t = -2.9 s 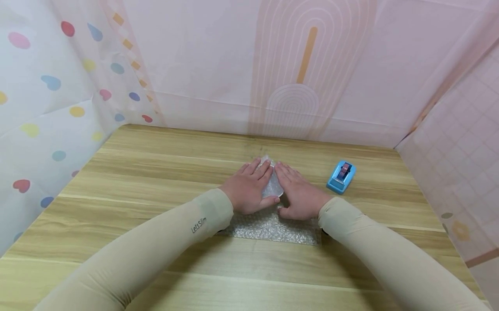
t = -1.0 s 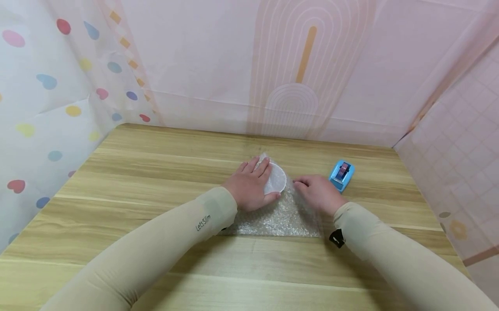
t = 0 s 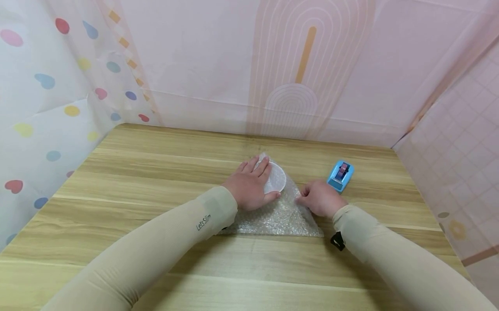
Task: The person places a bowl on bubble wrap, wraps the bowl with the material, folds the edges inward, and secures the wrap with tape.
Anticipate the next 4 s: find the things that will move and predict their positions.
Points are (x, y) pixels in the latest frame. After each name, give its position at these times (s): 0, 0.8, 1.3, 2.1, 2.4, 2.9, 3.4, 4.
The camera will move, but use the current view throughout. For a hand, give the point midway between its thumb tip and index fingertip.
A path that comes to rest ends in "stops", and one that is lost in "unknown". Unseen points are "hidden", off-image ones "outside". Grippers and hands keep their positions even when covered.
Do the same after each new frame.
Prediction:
right hand: (286, 203) (290, 213) (294, 217) (296, 213) (296, 207) (289, 195) (281, 186) (271, 178)

